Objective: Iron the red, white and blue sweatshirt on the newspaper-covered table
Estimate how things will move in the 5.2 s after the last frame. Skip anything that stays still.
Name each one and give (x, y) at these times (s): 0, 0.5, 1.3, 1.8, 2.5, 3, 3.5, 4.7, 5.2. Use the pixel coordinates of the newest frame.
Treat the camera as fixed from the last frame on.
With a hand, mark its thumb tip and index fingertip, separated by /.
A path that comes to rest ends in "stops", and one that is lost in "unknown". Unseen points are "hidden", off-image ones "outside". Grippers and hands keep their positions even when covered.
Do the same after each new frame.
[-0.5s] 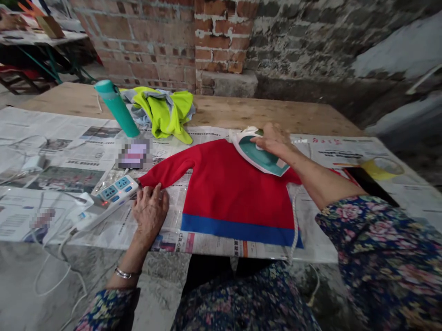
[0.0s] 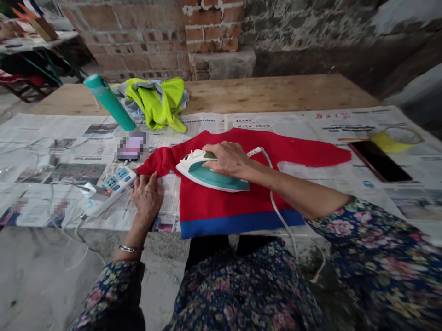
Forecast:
teal and white iron: (213, 173) (213, 211) (327, 219) (336, 183) (247, 137) (318, 138) (361, 144) (351, 158) (366, 172)
red, white and blue sweatshirt: (233, 187) (233, 187) (233, 187) (233, 187) (233, 187) (233, 187) (233, 187) (218, 172) (221, 176)
left hand: (155, 181)/(156, 172) (158, 178)/(152, 177) (159, 177)/(150, 175) (181, 176)/(176, 167) (231, 225)/(238, 202) unknown
right hand: (203, 164)/(202, 155) (203, 207)/(197, 193) (316, 205)/(306, 186) (314, 167)/(313, 150) (239, 124)/(237, 119) (310, 123)/(317, 115) (355, 124)/(369, 113) (338, 143)/(345, 136) (363, 152)/(374, 148)

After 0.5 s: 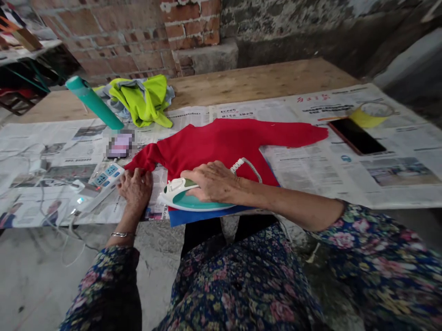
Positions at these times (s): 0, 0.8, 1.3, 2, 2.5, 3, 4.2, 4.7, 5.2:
teal and white iron: (197, 196) (299, 192) (305, 157) (227, 125) (294, 121) (332, 122) (324, 136) (339, 147) (349, 145)
left hand: (147, 173)/(142, 173) (147, 172)/(140, 171) (167, 167)/(163, 161) (220, 211)/(225, 189) unknown
right hand: (188, 193)/(183, 181) (293, 182)/(284, 165) (289, 146)/(289, 131) (220, 114)/(218, 110) (288, 107)/(294, 99) (328, 103)/(341, 92) (314, 124)/(322, 117) (337, 130)/(349, 125) (271, 119)/(270, 110)

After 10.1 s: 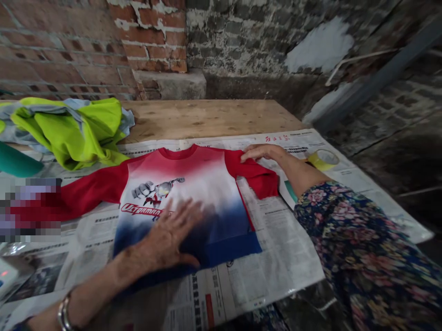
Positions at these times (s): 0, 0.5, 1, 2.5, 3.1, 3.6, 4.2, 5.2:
teal and white iron: (293, 189) (293, 189) (293, 189) (293, 189) (329, 207) (348, 214) (232, 223) (200, 181)
red, white and blue sweatshirt: (183, 202) (180, 201) (187, 202) (192, 208) (198, 221) stops
left hand: (195, 247)/(198, 211) (200, 248)/(212, 242) (215, 251)/(223, 248) (205, 166)/(205, 155) (249, 248)/(250, 223) (262, 268)/(256, 235) (248, 301)/(238, 262) outside/(241, 307)

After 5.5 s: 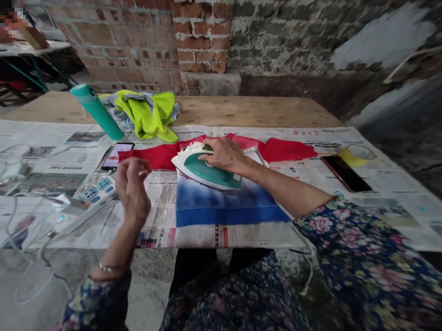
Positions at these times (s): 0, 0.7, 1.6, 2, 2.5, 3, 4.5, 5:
teal and white iron: (209, 167) (205, 189) (220, 224) (299, 230) (272, 188) (272, 158) (340, 155) (288, 151)
left hand: (127, 152)/(142, 157) (188, 138)/(194, 154) (189, 201)/(193, 185) (190, 208)/(193, 189) (189, 224)/(192, 225) (198, 215)/(204, 206) (220, 159)/(219, 150) (221, 160)/(219, 149)
right hand: (199, 157)/(199, 147) (196, 185)/(197, 173) (218, 227)/(214, 209) (299, 218)/(290, 203) (273, 175)/(274, 166) (273, 142)/(270, 132) (334, 134)/(347, 125) (288, 135)/(288, 125)

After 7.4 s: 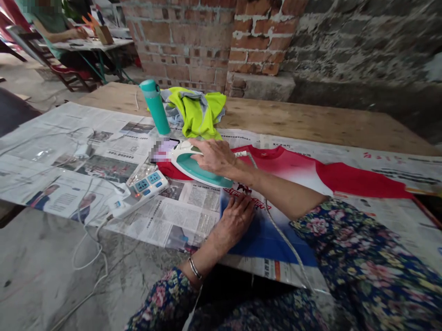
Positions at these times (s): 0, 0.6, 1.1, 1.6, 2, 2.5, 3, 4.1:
teal and white iron: (201, 165) (194, 167) (226, 156) (253, 152) (251, 167) (241, 184) (245, 236) (310, 275)
left hand: (250, 212)/(255, 202) (249, 212)/(255, 205) (248, 211)/(254, 202) (247, 211)/(253, 203) (193, 156)/(193, 157) (220, 140)/(219, 157) unknown
right hand: (192, 156)/(186, 143) (186, 158)/(182, 149) (219, 143)/(215, 130) (250, 139)/(248, 127) (246, 153)/(239, 142) (232, 174)/(223, 163) (241, 233)/(227, 211) (314, 272)/(288, 238)

